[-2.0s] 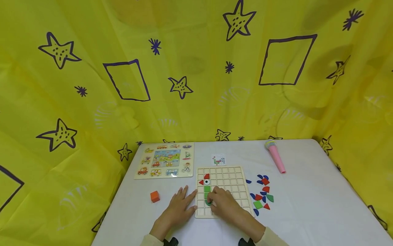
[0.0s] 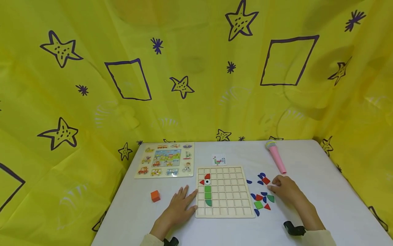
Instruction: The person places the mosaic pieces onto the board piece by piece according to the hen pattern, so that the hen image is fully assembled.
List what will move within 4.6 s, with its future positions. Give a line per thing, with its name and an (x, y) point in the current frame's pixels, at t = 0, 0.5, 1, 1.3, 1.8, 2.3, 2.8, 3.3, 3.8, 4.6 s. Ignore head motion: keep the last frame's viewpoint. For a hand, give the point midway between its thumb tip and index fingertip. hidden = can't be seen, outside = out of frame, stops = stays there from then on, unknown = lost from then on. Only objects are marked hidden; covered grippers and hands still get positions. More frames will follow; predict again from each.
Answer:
red quarter-circle mosaic piece: (270, 187) (275, 185) (275, 186) (274, 187) (271, 186) (273, 187) (274, 187) (255, 188) (219, 194) (215, 194)
right hand: (275, 187) (277, 187) (276, 188) (276, 187) (273, 189) (277, 187) (275, 190) (257, 191) (220, 197) (216, 197)

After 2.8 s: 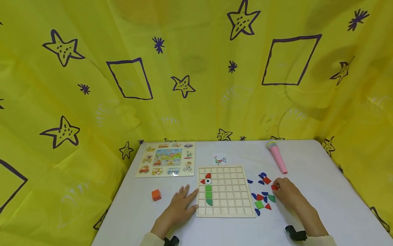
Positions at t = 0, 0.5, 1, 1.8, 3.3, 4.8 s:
red quarter-circle mosaic piece: (274, 187) (256, 188) (220, 194) (216, 193) stops
right hand: (276, 190) (258, 191) (221, 196) (216, 197) (271, 181) (263, 180)

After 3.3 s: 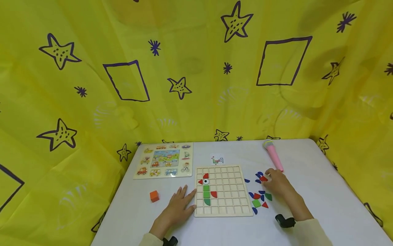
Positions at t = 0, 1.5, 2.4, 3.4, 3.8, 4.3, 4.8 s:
red square mosaic piece: (263, 179) (258, 176) (221, 191) stops
right hand: (267, 180) (259, 179) (222, 194) (226, 197) (253, 194) (261, 194) (255, 192)

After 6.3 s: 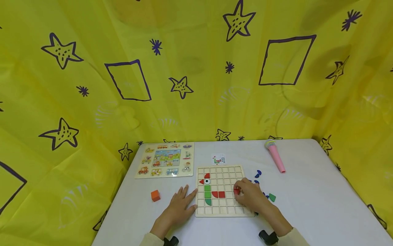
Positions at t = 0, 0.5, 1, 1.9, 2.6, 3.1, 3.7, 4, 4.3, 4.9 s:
red quarter-circle mosaic piece: (237, 191) (228, 194) stops
right hand: (238, 194) (229, 197) (229, 197) (231, 196) (233, 196) (259, 192) (275, 195) (272, 195) (262, 201) (261, 201)

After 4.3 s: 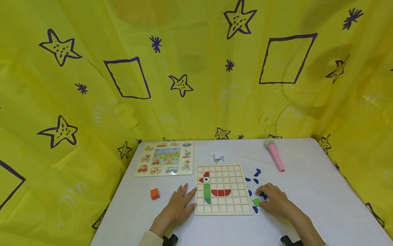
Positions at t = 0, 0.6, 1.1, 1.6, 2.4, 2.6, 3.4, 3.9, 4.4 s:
light green square mosaic piece: (256, 202) (258, 199) (255, 191) (247, 190) (216, 200) stops
right hand: (262, 200) (260, 200) (257, 193) (248, 191) (218, 203) (217, 204) (240, 194) (273, 191) (268, 189)

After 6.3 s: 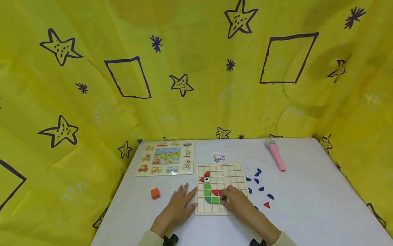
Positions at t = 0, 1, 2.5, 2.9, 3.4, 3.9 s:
red triangle mosaic piece: (267, 204) (267, 204) (265, 203) (264, 202) (263, 202) (239, 201)
right hand: (225, 203) (236, 202) (266, 204) (267, 203) (265, 203) (242, 204)

